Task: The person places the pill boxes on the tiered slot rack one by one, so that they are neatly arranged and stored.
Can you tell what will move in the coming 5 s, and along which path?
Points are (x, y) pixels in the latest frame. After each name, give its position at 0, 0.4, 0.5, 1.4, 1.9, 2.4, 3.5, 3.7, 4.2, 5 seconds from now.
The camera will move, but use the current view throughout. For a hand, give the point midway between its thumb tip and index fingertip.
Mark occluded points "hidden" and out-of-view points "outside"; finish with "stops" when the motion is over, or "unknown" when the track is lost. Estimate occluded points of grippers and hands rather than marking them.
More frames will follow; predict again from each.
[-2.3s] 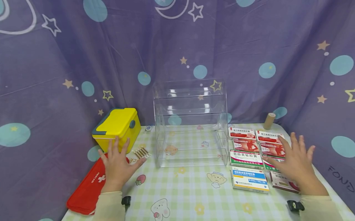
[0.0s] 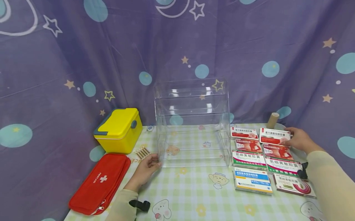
white and red pill box: (275, 137) (276, 136) (277, 136) (263, 81) (209, 76) (187, 81) (172, 88) stops
right hand: (280, 136) (286, 135) (288, 134) (276, 87) (222, 73) (195, 75) (181, 81) (183, 80) (215, 82) (251, 116)

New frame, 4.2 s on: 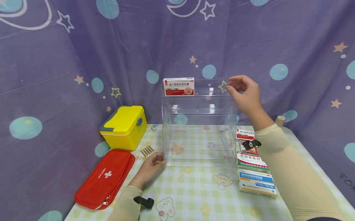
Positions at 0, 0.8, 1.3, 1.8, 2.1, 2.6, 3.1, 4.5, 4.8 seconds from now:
white and red pill box: (245, 134) (245, 134) (245, 134) (251, 135) (251, 135) (251, 134) (252, 134) (268, 76) (249, 60)
right hand: (224, 83) (257, 118) (257, 131) (254, 134) (255, 135) (255, 134) (257, 133) (276, 85) (259, 68)

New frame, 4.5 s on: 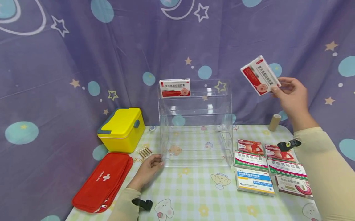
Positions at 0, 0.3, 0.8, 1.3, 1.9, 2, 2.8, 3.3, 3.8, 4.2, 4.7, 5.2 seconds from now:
white and red pill box: (261, 76) (241, 60) (216, 67) (212, 83) stops
right hand: (270, 84) (253, 67) (227, 67) (222, 76) (222, 78) (222, 78) (226, 76) (260, 98) (276, 126) (285, 134) (286, 148) (284, 152)

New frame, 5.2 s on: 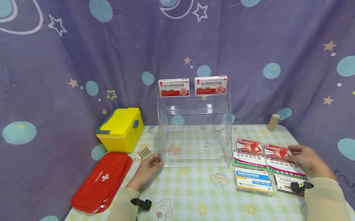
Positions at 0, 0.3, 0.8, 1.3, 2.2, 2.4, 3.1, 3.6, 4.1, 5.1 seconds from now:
small red pill box: (278, 153) (279, 153) (279, 151) (280, 151) (283, 144) (283, 133) (239, 103) (194, 99) (179, 103) (175, 106)
right hand: (283, 152) (282, 151) (282, 150) (285, 148) (290, 142) (291, 133) (249, 104) (203, 96) (186, 99) (181, 101)

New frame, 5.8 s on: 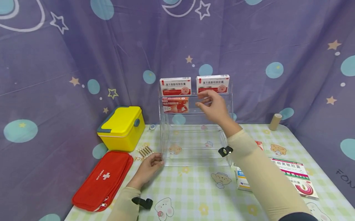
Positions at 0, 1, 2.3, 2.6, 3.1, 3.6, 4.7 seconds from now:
small red pill box: (260, 145) (260, 145) (252, 146) (252, 146) (252, 145) (254, 145) (251, 102)
right hand: (193, 100) (256, 125) (254, 144) (255, 145) (256, 142) (260, 140) (262, 102)

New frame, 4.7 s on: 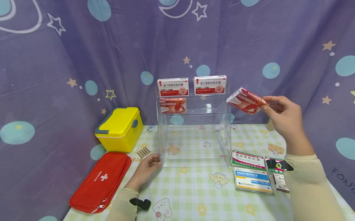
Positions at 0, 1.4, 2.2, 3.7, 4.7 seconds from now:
small red pill box: (247, 101) (209, 100) (209, 103) stops
right hand: (258, 102) (217, 94) (216, 98) (248, 122) (284, 159)

